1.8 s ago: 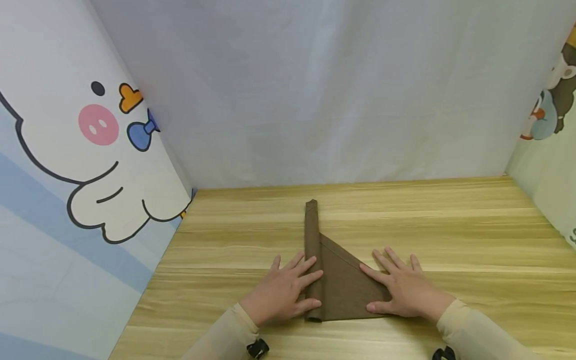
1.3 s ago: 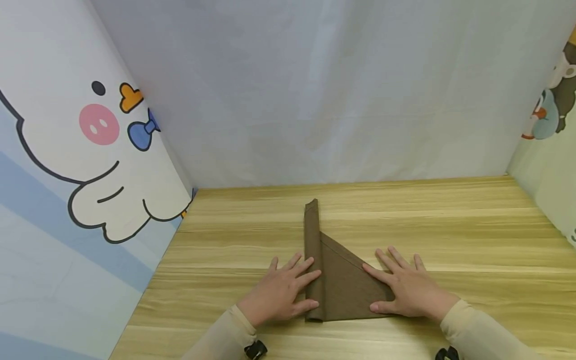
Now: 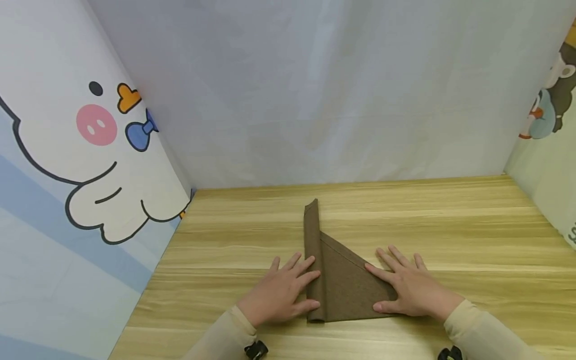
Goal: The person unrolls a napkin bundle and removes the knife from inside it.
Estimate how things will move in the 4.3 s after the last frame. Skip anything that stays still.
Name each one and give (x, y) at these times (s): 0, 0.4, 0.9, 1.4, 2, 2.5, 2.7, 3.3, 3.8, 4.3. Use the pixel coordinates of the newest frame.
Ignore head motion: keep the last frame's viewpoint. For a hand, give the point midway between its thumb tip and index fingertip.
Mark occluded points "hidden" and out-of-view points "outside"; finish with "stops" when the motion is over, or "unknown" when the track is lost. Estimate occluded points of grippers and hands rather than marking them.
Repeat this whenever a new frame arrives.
left hand: (315, 279) (328, 278) (326, 281) (322, 281) (316, 279) (312, 278) (311, 278) (309, 278) (309, 278) (320, 275)

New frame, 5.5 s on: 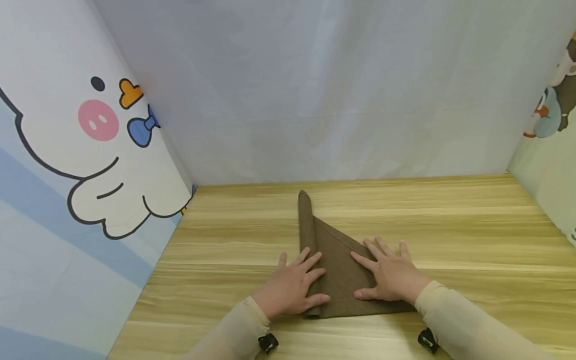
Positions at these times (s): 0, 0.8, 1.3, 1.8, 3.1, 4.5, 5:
left hand: (321, 276) (315, 274) (313, 273) (309, 274) (308, 276) unknown

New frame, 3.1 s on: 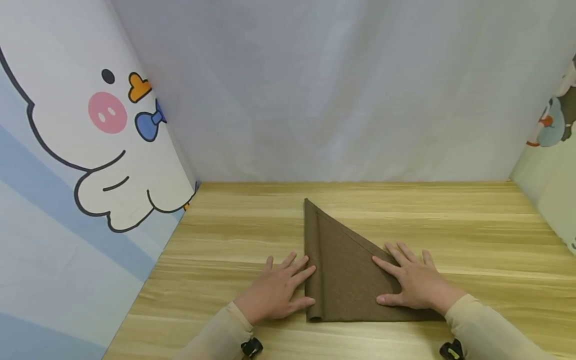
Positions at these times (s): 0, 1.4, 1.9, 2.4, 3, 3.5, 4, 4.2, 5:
brown cloth napkin: (351, 272) (348, 272) (350, 273) (353, 272) (357, 270) stops
right hand: (365, 270) (346, 272) unknown

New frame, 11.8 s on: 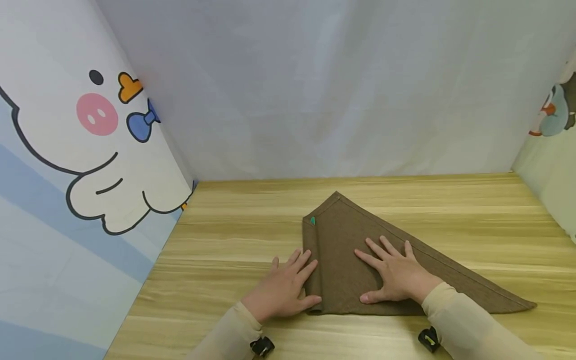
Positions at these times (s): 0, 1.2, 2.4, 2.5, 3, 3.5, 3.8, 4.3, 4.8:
teal plastic knife: hidden (313, 222) (314, 222) (313, 222) (310, 221) (308, 222) (307, 223) (307, 223) (302, 228)

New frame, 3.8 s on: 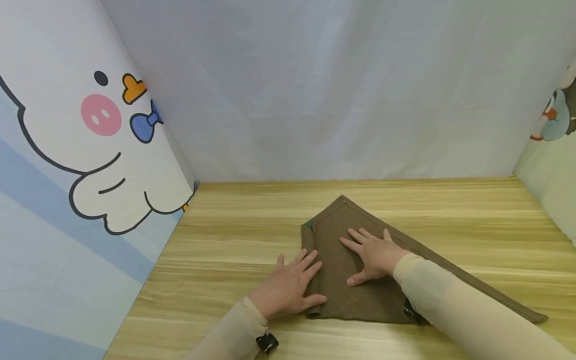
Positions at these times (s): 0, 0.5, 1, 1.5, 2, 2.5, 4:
teal plastic knife: (309, 225) (309, 225) (303, 230) (302, 232) (297, 234) stops

